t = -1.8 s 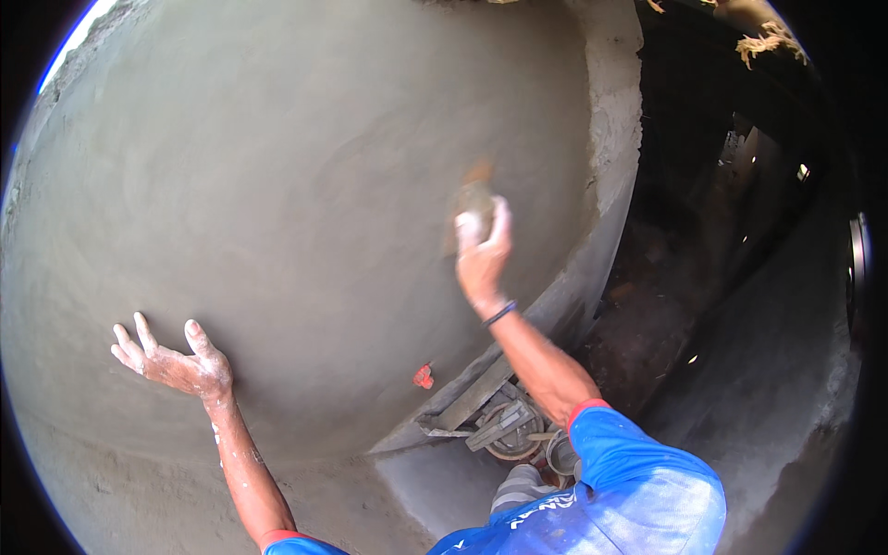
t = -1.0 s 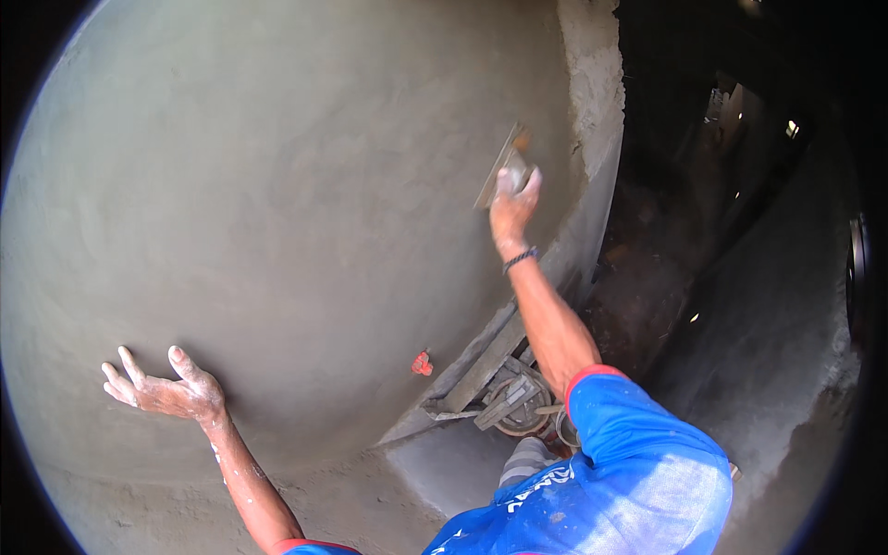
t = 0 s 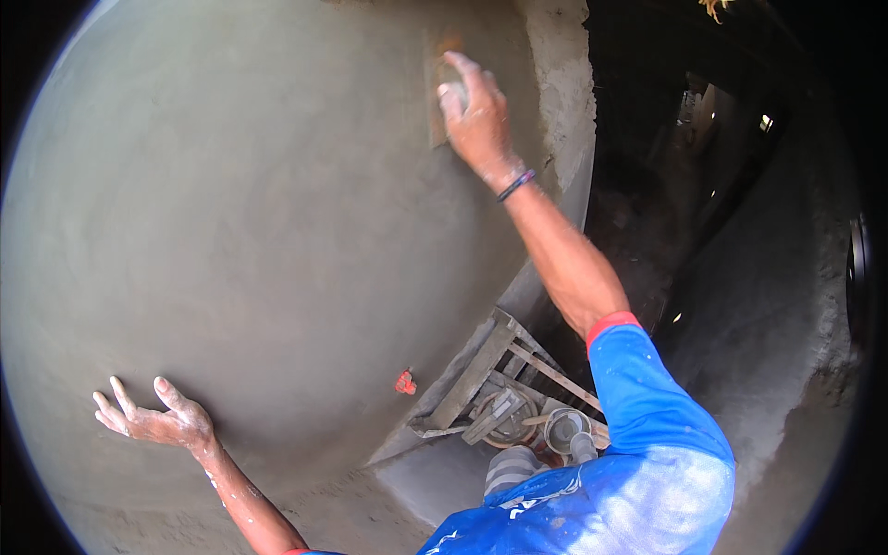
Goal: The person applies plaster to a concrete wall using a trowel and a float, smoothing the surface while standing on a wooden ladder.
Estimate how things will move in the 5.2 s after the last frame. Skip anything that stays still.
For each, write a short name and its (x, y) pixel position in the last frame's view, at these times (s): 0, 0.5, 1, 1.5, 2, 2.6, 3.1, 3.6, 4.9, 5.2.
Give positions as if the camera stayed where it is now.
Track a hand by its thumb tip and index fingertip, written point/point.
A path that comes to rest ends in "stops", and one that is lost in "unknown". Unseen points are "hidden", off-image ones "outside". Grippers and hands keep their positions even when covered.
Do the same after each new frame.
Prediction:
small rusty rectangular plastering trowel: (448, 86) (289, 206) (266, 268) (247, 82) (156, 219) (170, 223) (127, 230) (154, 254) (161, 197) (398, 125)
left hand: (161, 375)/(112, 376) (162, 359)/(112, 365) (170, 362)/(118, 367) (165, 355)/(114, 362) (166, 359)/(116, 363) (164, 361)/(116, 365) (168, 356)/(118, 363) (167, 354)/(118, 364) (167, 355)/(116, 360) (165, 350)/(112, 355)
right hand: (455, 99)/(463, 68) (321, 214)/(298, 175) (291, 269)/(254, 243) (251, 122)/(217, 77) (192, 215)/(152, 192) (220, 224)/(165, 215) (177, 227)/(128, 221) (201, 258)/(152, 252) (201, 204)/(155, 178) (380, 130)/(366, 85)

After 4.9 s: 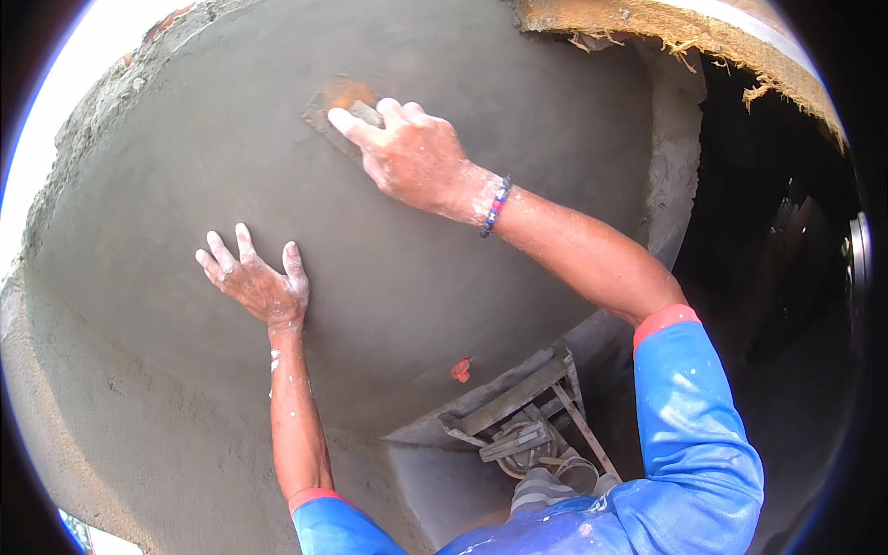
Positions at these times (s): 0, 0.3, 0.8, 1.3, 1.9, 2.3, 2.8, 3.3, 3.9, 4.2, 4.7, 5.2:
small rusty rectangular plastering trowel: (355, 119) (540, 143) (573, 166) (589, 206) (536, 205) (585, 194) (583, 183) (580, 121) (616, 115) (566, 161) (573, 158) (582, 211)
right hand: (384, 139)/(358, 103) (526, 143)/(525, 106) (564, 163)/(571, 134) (577, 199)/(591, 177) (544, 198)/(550, 171) (592, 181)/(603, 160) (586, 177)/(595, 153) (576, 121)/(585, 95) (608, 108)/(612, 84) (572, 161)/(579, 134) (582, 152)/(589, 126) (583, 207)/(595, 189)

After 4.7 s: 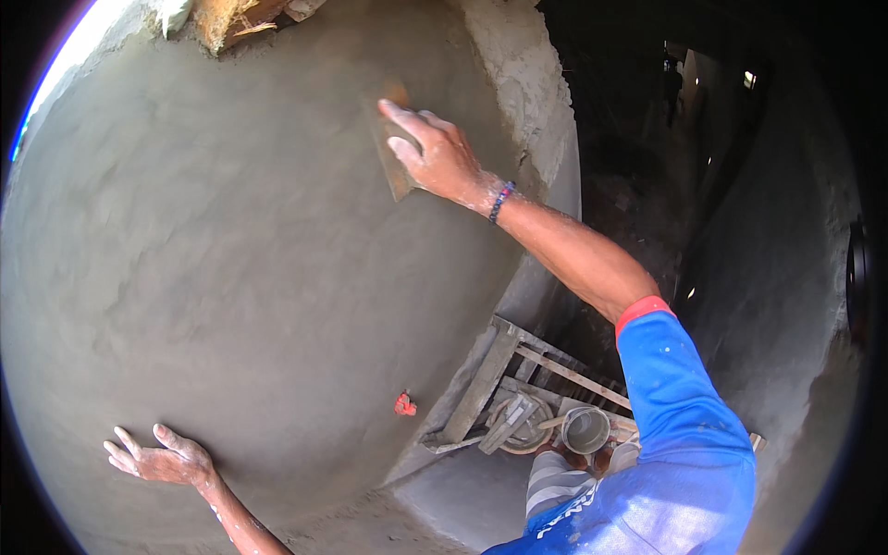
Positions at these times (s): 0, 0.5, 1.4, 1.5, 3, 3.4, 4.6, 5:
small rusty rectangular plastering trowel: (397, 139) (441, 190) (361, 167) (414, 141) (231, 268) (212, 333) (91, 400) (66, 416)
left hand: (157, 428)/(113, 427) (154, 424)/(111, 426) (154, 430)/(108, 432) (156, 427)/(106, 430) (163, 397)/(120, 410) (153, 415)/(118, 434) (131, 404)/(95, 400) (71, 409)/(46, 410)
right hand: (404, 126)/(400, 89) (439, 185)/(447, 156) (355, 181)/(343, 144) (412, 112)/(416, 76) (235, 279)/(197, 241) (225, 341)/(174, 329) (339, 357)/(287, 327) (505, 353)/(476, 330)

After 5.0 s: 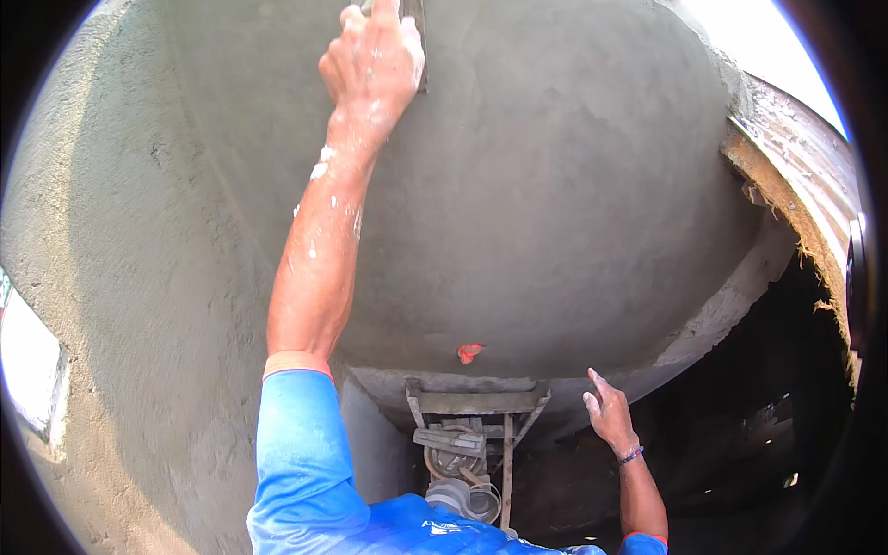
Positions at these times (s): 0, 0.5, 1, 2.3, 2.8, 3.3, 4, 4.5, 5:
small rusty rectangular plastering trowel: (398, 28) outside outside (378, 224) (386, 211) (424, 150) (446, 188) (459, 216) (562, 134)
left hand: (413, 36)/outside (453, 17)/outside outside (393, 231)/(391, 201) (400, 216)/(386, 187) (444, 165)/(435, 124) (448, 211)/(450, 173) (458, 237)/(466, 203) (547, 164)/(573, 126)
right hand: (588, 397)/(593, 369) (534, 408)/(533, 386) (564, 450)/(565, 432) (541, 457)/(542, 442) (533, 459)/(533, 445) (535, 468)/(535, 456) (548, 483)/(549, 471) (536, 492)/(537, 481) (537, 486)/(539, 475)

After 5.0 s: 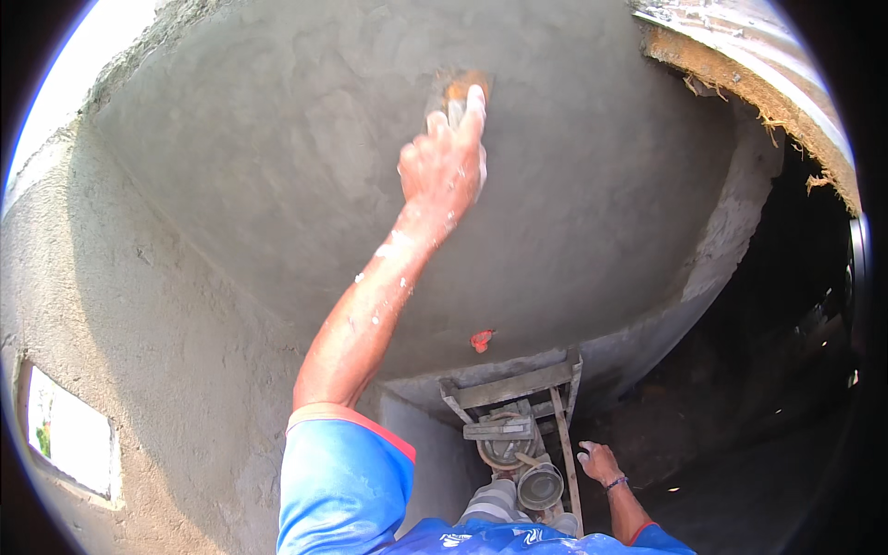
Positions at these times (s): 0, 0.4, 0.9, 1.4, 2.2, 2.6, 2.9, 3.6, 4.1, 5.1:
small rusty rectangular plastering trowel: (458, 111) (398, 87) (441, 106) (495, 149) (537, 115) (559, 50) (516, 64) (547, 148) (501, 77) (561, 28)
left hand: (457, 144)/(464, 98) (391, 114)/(412, 76) (455, 136)/(444, 85) (530, 179)/(490, 137) (374, 140)/(320, 103) (369, 140)/(317, 100) (374, 142)/(326, 99) (446, 123)/(434, 66) (436, 118)/(417, 62) (385, 101)/(351, 51)
right hand: (580, 455)/(580, 444) (586, 469)/(588, 458) (576, 450)/(577, 439) (494, 204)/(517, 156) (542, 112)/(516, 84) (552, 48)/(536, 18) (531, 82)/(496, 58) (561, 142)/(540, 115) (523, 91)/(495, 62) (553, 35)/(546, 4)

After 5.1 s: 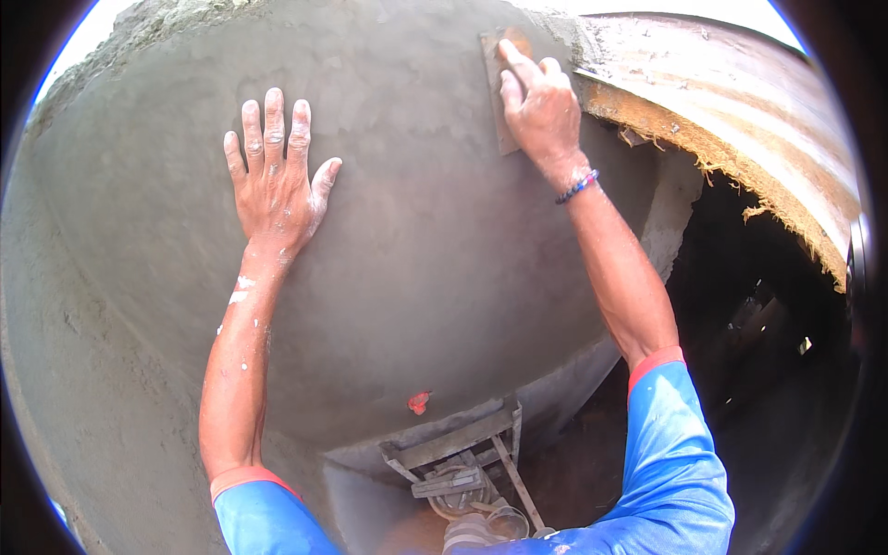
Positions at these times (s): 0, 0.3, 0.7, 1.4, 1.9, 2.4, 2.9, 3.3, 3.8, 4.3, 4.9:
small rusty rectangular plastering trowel: (511, 89) (512, 151) (509, 74) (431, 118) (452, 107) (385, 237) (407, 294) (362, 283) (312, 303) (329, 268) (489, 279)
left hand: (330, 161)/(303, 103) (279, 143)/(234, 100) (224, 154)/(179, 124) (219, 166)/(176, 137) (218, 167)/(178, 138) (185, 210)/(142, 195) (183, 220)/(144, 202) (178, 224)/(136, 210) (197, 221)/(149, 204) (257, 220)/(209, 185) (246, 227)/(195, 190)
right hand: (502, 96)/(499, 64) (508, 137)/(509, 106) (501, 63)/(501, 35) (421, 113)/(400, 83) (446, 87)/(435, 55) (402, 237)/(364, 229) (418, 297)/(384, 289) (375, 304)/(342, 279) (332, 324)/(299, 296) (343, 292)/(321, 257) (481, 285)/(504, 253)

